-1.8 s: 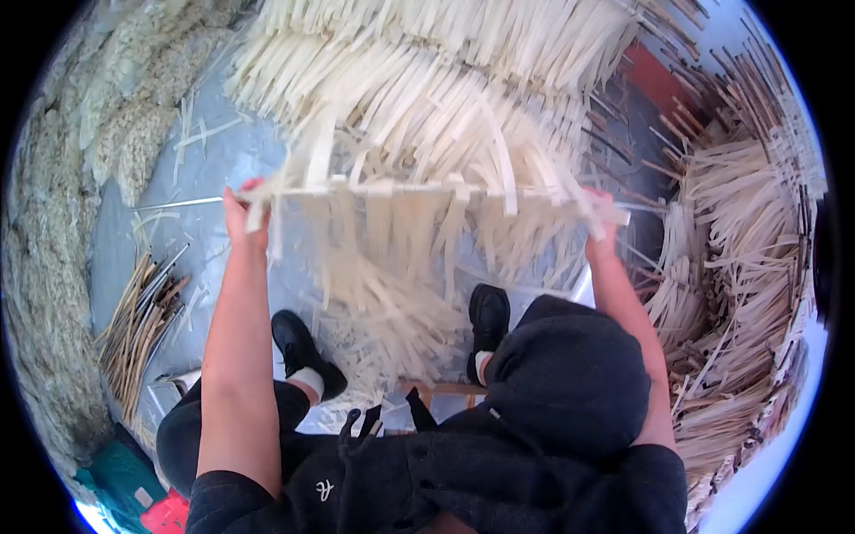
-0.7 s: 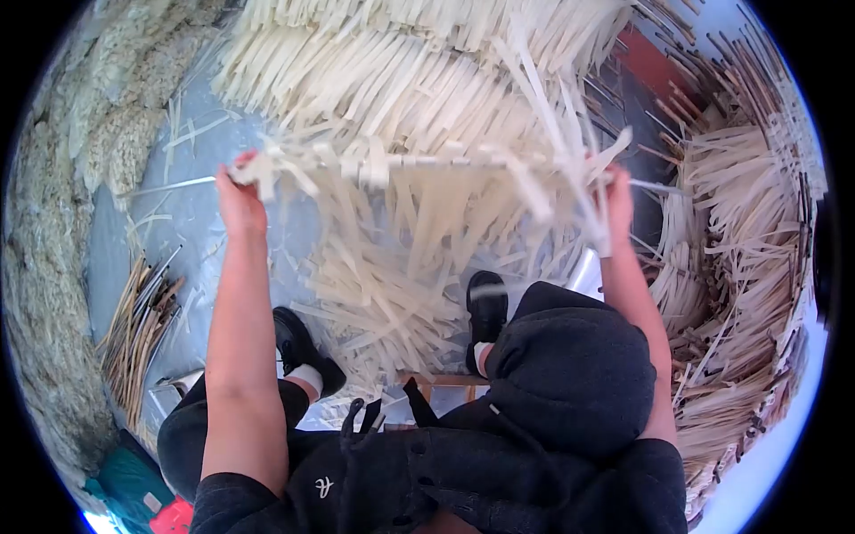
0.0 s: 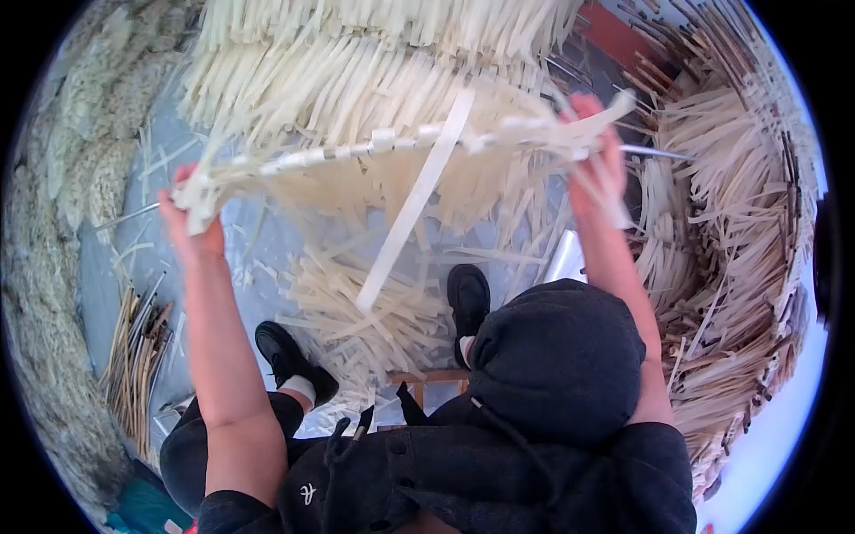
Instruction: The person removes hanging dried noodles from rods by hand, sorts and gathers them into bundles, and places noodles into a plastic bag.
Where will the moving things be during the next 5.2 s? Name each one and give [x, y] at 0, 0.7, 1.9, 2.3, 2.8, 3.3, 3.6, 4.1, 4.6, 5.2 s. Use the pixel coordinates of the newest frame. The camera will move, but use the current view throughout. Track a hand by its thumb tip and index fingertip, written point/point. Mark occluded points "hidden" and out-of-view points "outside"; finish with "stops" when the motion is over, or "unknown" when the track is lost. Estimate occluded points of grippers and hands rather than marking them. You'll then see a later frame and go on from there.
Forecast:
thin metal rod: [394, 142] [395, 185] [329, 114] [261, 156] [324, 216] [303, 238] [313, 234] [343, 244] [319, 262] [377, 353]
bunch of dried flat noodles: [401, 167] [388, 160] [347, 162] [267, 254] [339, 276] [289, 276] [284, 277] [260, 285] [238, 295] [258, 287]
left hand: [163, 194]/[187, 166] [202, 201]/[219, 185] [152, 173]/[185, 146] [89, 216]/[119, 216] [272, 224]/[268, 216] [427, 239]/[425, 220] [400, 239]/[408, 231] [344, 245]/[354, 239] [299, 254]/[308, 246] [336, 279]/[346, 268]
right hand: [610, 126]/[583, 101] [534, 161]/[527, 150] [573, 86]/[530, 60] [452, 138]/[400, 160] [451, 213]/[450, 191] [441, 241]/[446, 236] [459, 246]/[461, 245] [574, 281]/[567, 291] [363, 284]/[370, 257] [404, 367]/[397, 380]

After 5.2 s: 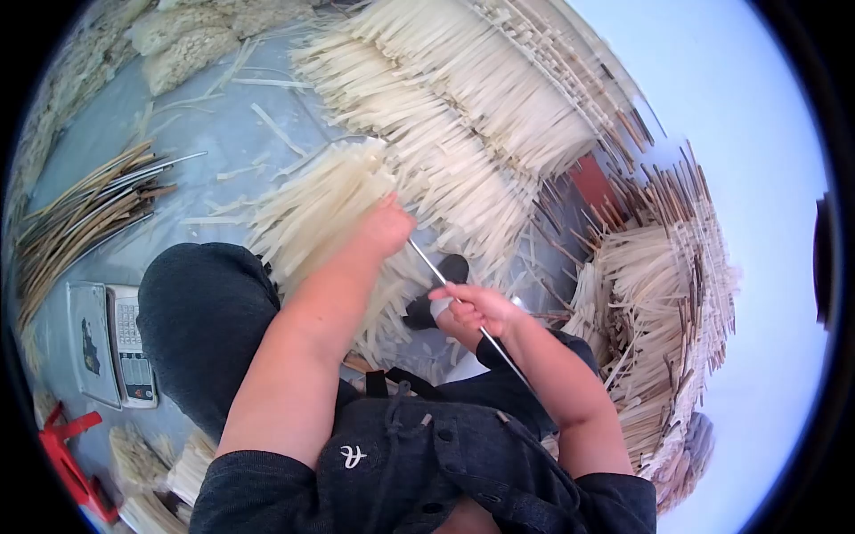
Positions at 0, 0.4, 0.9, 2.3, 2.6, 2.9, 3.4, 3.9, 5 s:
thin metal rod: [434, 271] [441, 286] [425, 263] [410, 263] [411, 267] [408, 266] [414, 276] [456, 324] [459, 318]
bunch of dried flat noodles: [327, 207] [333, 216] [331, 203] [326, 201] [329, 200] [330, 201] [321, 206] [326, 219] [329, 226]
left hand: [397, 230]/[405, 229] [404, 242]/[409, 241] [392, 246]/[386, 208] [377, 247]/[358, 207] [398, 238]/[393, 206] [399, 227]/[420, 200] [388, 223]/[402, 219] [387, 235]/[400, 232] [385, 234]/[426, 223]
right hand: [450, 285]/[436, 298] [464, 319]/[458, 328] [437, 271]/[425, 275] [416, 267]/[418, 271] [416, 266]/[419, 270] [416, 266]/[416, 272] [433, 294]/[420, 302] [507, 383]/[489, 390] [478, 336]/[462, 342]

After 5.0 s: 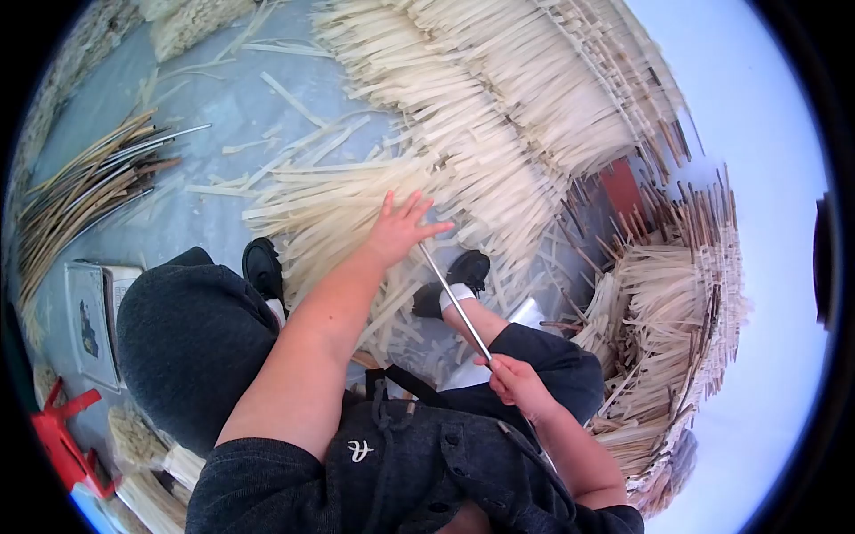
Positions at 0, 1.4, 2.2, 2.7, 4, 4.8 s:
thin metal rod: [474, 334] [341, 125] [183, 184] [124, 159] stops
bunch of dried flat noodles: [341, 214] [340, 214] [340, 214] [340, 214] [346, 201] [375, 204]
left hand: [403, 230]/[450, 224] [73, 119]/[81, 108] [172, 181]/[175, 178] [106, 164]/[113, 167] [334, 171]/[322, 156] [383, 188]/[368, 154]
right hand: [493, 361]/[476, 363] [564, 313]/[563, 300] [224, 206]/[242, 199] [342, 176]/[343, 169] [374, 198]/[381, 205] [405, 193]/[392, 190]

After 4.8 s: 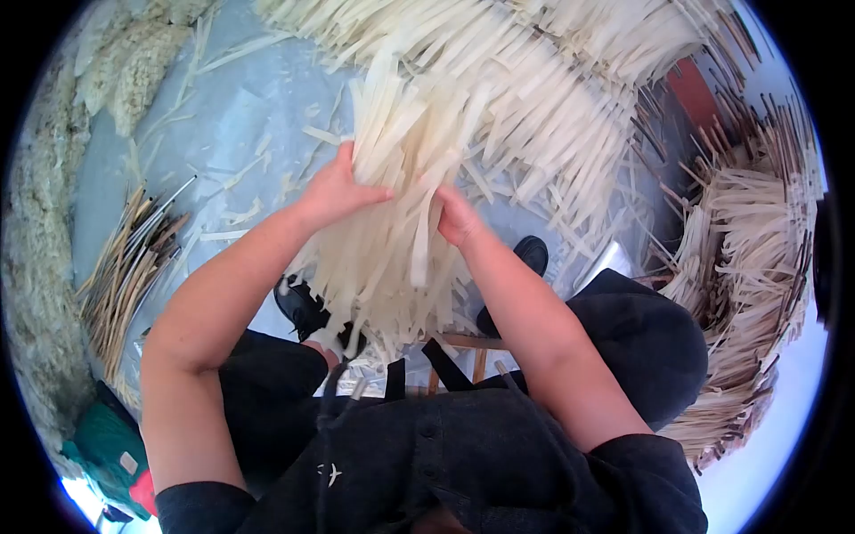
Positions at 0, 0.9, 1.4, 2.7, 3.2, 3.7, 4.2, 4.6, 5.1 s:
bunch of dried flat noodles: [394, 200] [401, 259] [408, 241] [400, 234] [389, 245] [391, 244] [405, 239] [409, 247] [411, 240]
dried noodle strand: hidden hidden hidden [292, 120] [287, 122] [266, 113] hidden hidden hidden
left hand: [390, 191]/[362, 146] [372, 259]/[347, 259] [379, 227]/[352, 233] [358, 217]/[329, 226] [345, 216]/[322, 219] [346, 223]/[330, 238] [343, 227]/[340, 241] [344, 223]/[349, 232] [328, 232]/[351, 230]
right hand: [425, 178]/[412, 171] [403, 247]/[419, 204] [420, 195]/[430, 179] [278, 185]/[277, 167] [299, 157]/[313, 147] [296, 137]/[304, 128] [404, 236]/[413, 233] [369, 199]/[381, 193] [399, 202]/[410, 196]

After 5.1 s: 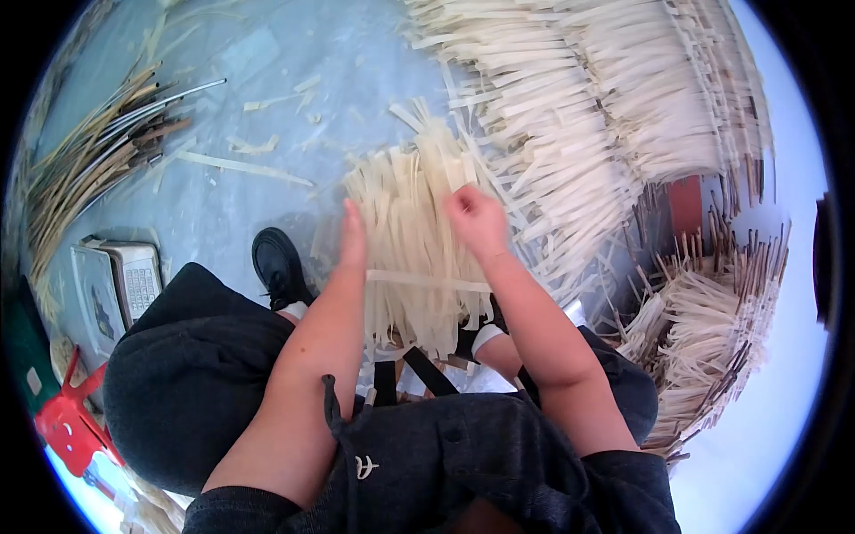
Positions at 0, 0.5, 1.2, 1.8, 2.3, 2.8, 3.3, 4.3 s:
bunch of dried flat noodles: [417, 240] [417, 240] [424, 239] [402, 211] [409, 208] [412, 210] [413, 208] [413, 199]
left hand: [345, 202]/[359, 208] [351, 200]/[359, 206] [339, 217]/[357, 222] [321, 187]/[341, 183] [326, 183]/[342, 186] [326, 186]/[340, 187] [327, 184]/[340, 196] [343, 179]/[367, 177]
right hand: [445, 203]/[452, 201] [418, 106]/[420, 102] [490, 184]/[498, 177] [422, 130]/[442, 141] [412, 117]/[410, 114] [463, 104]/[449, 98] [487, 77]/[474, 78] [425, 234]/[415, 218]

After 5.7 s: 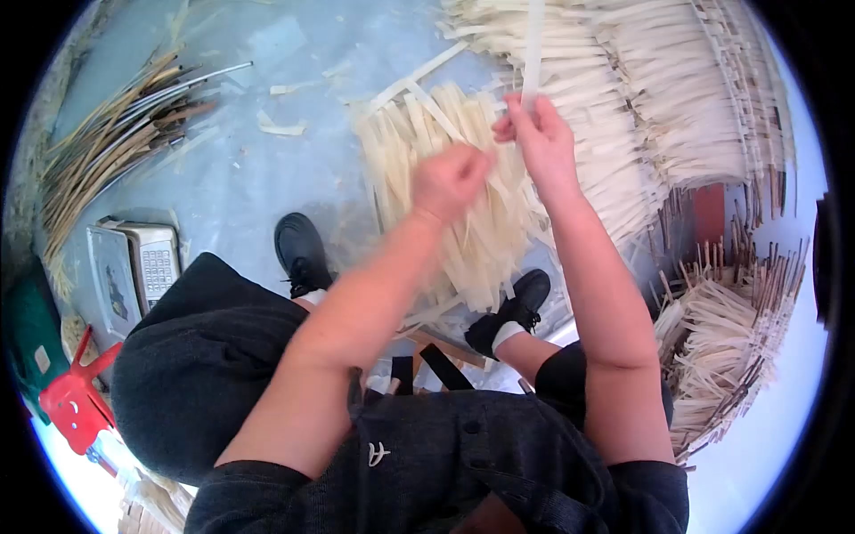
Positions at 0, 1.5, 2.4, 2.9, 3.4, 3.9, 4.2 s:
clear plastic bag: [577, 324] [577, 324] [577, 324] [577, 324] [577, 324] [577, 324] [534, 363]
left hand: [482, 164]/[474, 152] [396, 305]/[387, 296] [404, 400]/[380, 396] [459, 322]/[438, 307] [498, 250]/[505, 218] [649, 437]/[652, 421] [589, 381]/[590, 366]
right hand: [509, 107]/[504, 93] [438, 326]/[433, 321] [563, 426]/[555, 410] [559, 382]/[539, 360] [670, 424]/[675, 404] [538, 390]/[535, 385] [494, 412]/[503, 409]

